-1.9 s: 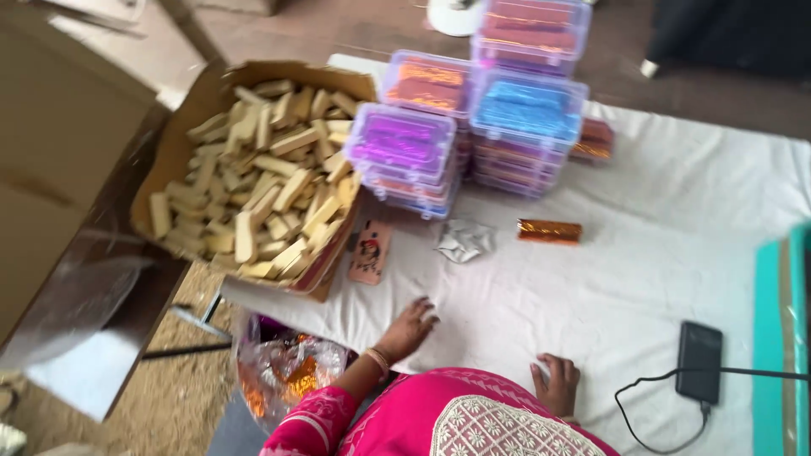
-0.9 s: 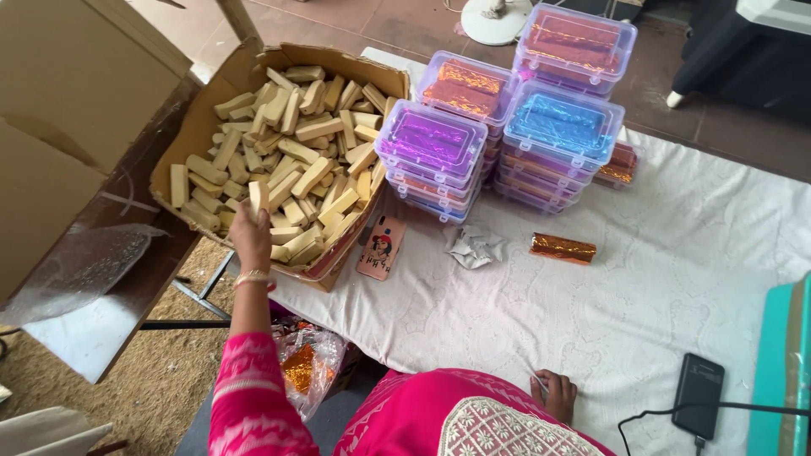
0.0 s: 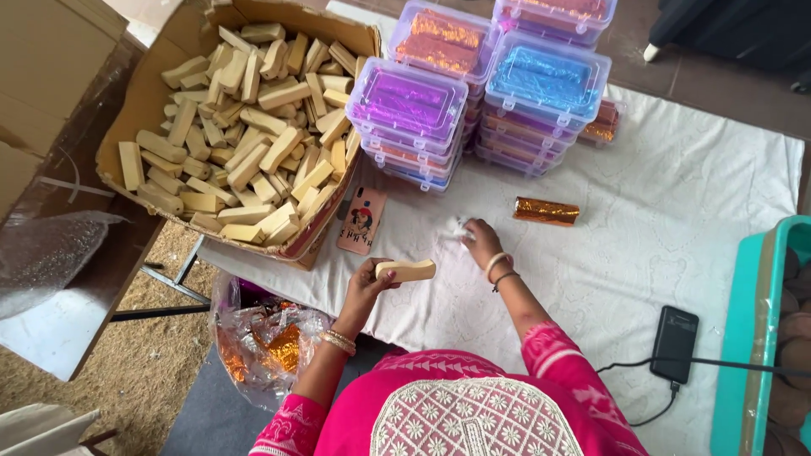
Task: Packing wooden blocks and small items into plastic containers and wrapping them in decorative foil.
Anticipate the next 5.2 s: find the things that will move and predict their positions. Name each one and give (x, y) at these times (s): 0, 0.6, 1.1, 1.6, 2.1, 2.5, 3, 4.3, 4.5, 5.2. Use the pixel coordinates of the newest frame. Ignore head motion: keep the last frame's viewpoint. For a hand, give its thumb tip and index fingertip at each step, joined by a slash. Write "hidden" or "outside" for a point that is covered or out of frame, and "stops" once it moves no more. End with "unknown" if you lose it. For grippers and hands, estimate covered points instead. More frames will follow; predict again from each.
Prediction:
pale wooden block: (405, 270) (464, 316) (465, 319) (461, 240) (440, 224) stops
pale wooden block: hidden hidden hidden hidden hidden hidden hidden (538, 302) (535, 320) (519, 328)
small white cloth: (456, 231) (457, 334) (480, 319) (522, 332) (535, 342) (533, 344) (531, 353) (526, 348) (537, 343) (525, 295)
left hand: (394, 272)/(394, 265) (460, 317)/(468, 302) (468, 317)/(465, 303) (441, 235)/(442, 228) (420, 230)/(419, 215) (305, 157)/(300, 148) (288, 167)/(291, 133) (555, 327)/(544, 280) (556, 340)/(550, 280) (536, 325)/(532, 324)
right hand: (458, 240)/(459, 229) (456, 342)/(450, 320) (458, 338)/(462, 314) (520, 338)/(517, 336) (531, 345)/(540, 342) (528, 347)/(541, 343) (529, 355)/(540, 356) (551, 313)/(541, 301) (545, 314)/(535, 318) (551, 293)/(540, 292)

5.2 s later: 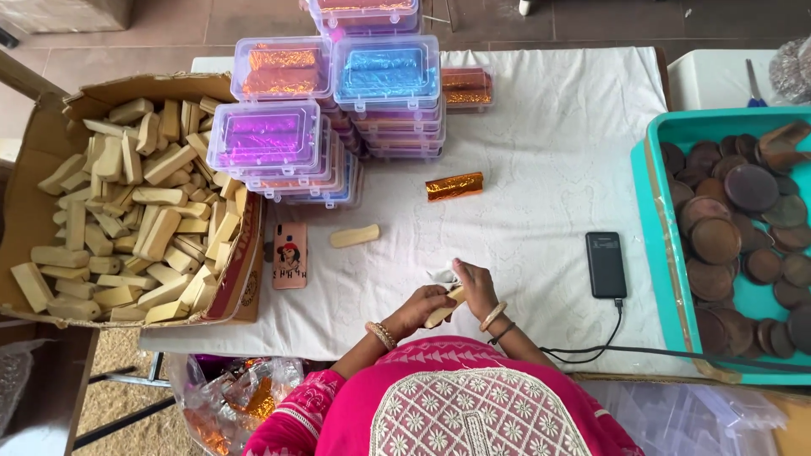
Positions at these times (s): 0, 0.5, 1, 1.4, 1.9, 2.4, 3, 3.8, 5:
pale wooden block: (355, 236) (355, 236) (355, 236) (355, 236) (356, 244) (361, 245) (399, 245) (399, 236) (399, 236)
pale wooden block: (445, 308) (431, 279) (365, 262) (358, 267) (353, 239) (358, 239) (397, 240) (399, 229) (399, 229)
small white cloth: (442, 275) (446, 301) (480, 314) (479, 313) (480, 312) (483, 311) (480, 308) (439, 313) (312, 224)
left hand: (452, 300)/(453, 299) (432, 293)/(431, 266) (361, 256)/(366, 254) (350, 262)/(352, 258) (352, 244)/(339, 231) (356, 252)/(347, 233) (392, 252)/(381, 234) (436, 332)/(435, 313) (242, 401)/(241, 397)
right hand: (457, 265)/(453, 267) (464, 273)/(441, 281) (483, 301)/(481, 301) (479, 307)/(484, 300) (478, 307)/(487, 302) (478, 308)/(487, 302) (473, 309)/(481, 306) (441, 316)/(433, 304) (443, 314)/(445, 318)

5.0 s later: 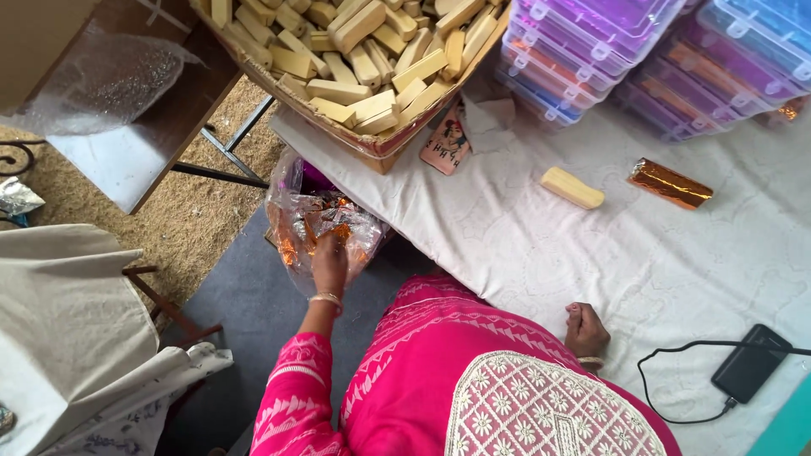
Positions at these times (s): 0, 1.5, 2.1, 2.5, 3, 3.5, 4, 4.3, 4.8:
pale wooden block: (573, 186) (573, 186) (573, 186) (573, 186) (573, 186) (573, 186) (573, 186) (573, 186) (585, 207)
orange and silver foil sheet: hidden (288, 208) (302, 202) (396, 244) (540, 290) (610, 300) (656, 271) (664, 274) (642, 266)
left hand: (341, 245)/(342, 240) (292, 214)/(290, 210) (267, 196)/(263, 188) (381, 221)/(387, 217) (574, 268)/(580, 270) (628, 262)/(637, 270) (608, 303)/(633, 294) (602, 313)/(630, 297) (599, 226)/(623, 195)
right hand: (576, 303)/(570, 306) (577, 302)/(575, 309) (580, 304)/(578, 310) (589, 312)/(589, 316) (582, 321)/(587, 316) (596, 307)/(625, 295) (642, 287)/(672, 283) (648, 295)/(693, 285) (611, 295)/(646, 273)

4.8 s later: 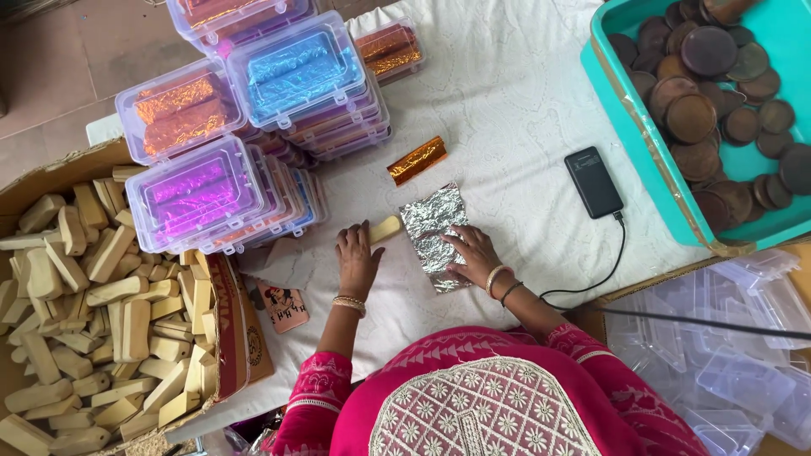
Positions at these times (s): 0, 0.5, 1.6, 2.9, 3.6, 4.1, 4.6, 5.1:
pale wooden block: (381, 229) (422, 223) (437, 234) hidden hidden hidden hidden hidden
orange and silver foil sheet: (436, 233) (435, 236) (438, 235) (447, 255) stops
left hand: (383, 249)/(365, 221) (421, 239)/(408, 222) (412, 215)/(399, 195) (426, 255)/(426, 245) (423, 257)/(428, 245) (424, 258)/(428, 247) stops
right hand: (447, 268)/(442, 235) (446, 268)/(442, 236) (455, 241)/(454, 212) (456, 242)/(457, 234) (460, 241)/(460, 235) (458, 234)/(454, 210) stops

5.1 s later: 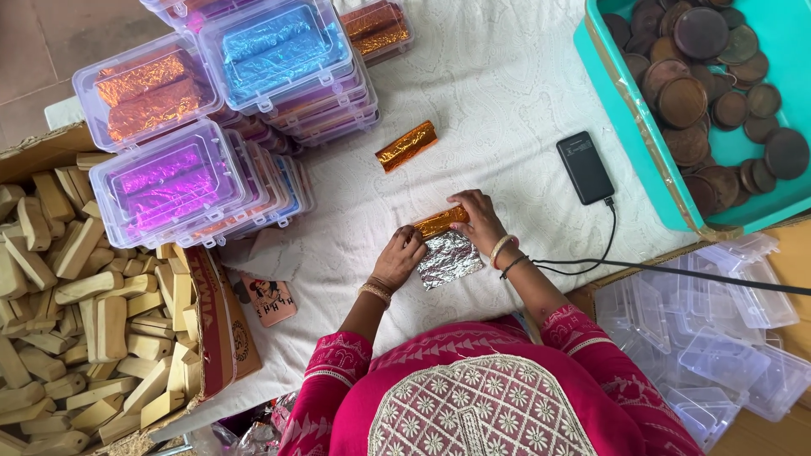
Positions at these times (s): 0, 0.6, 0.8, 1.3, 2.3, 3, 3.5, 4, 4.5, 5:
left hand: (415, 253)/(422, 244) (421, 257)/(427, 249) (425, 252)/(424, 244) (426, 258)/(422, 227) (427, 258)/(422, 229) (424, 257)/(422, 230) (417, 268)/(419, 243) (419, 247)/(417, 240) (418, 245)/(420, 230) (422, 254)/(423, 242)
right hand: (450, 227)/(450, 205) (455, 236)/(447, 218) (456, 240)/(448, 221) (456, 249)/(452, 231) (461, 274)/(451, 261) (450, 242)/(449, 234) (450, 240)/(449, 234) (446, 236)/(449, 233) (449, 231)/(451, 219) (453, 244)/(455, 227)

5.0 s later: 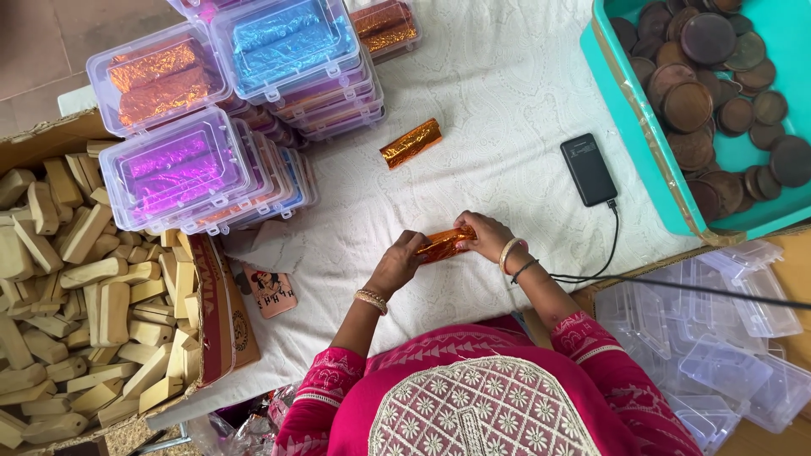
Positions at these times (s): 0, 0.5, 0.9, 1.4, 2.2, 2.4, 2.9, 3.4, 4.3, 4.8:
orange and silver foil sheet: (444, 244) (438, 235) (433, 177) (430, 164) (442, 165) stops
empty clear plastic container: hidden hidden hidden hidden hidden hidden hidden (677, 425) (637, 399) (493, 303)
left hand: (425, 256)/(426, 244) (417, 250)/(423, 236) (405, 203)/(422, 192) (401, 196)/(427, 185) (427, 279)/(428, 262) (427, 279)/(427, 262) (427, 281)/(428, 265) (426, 285)/(427, 269) (423, 282)/(424, 266) (407, 290)/(410, 277)
right hand: (456, 247)/(458, 229) (455, 240)/(452, 221) (455, 183)/(446, 164) (459, 173)/(447, 154) (526, 340)/(523, 349) (590, 346)/(584, 352) (672, 425)/(712, 431) (642, 417)/(678, 398) (614, 378)/(634, 354) (506, 311)/(503, 274)

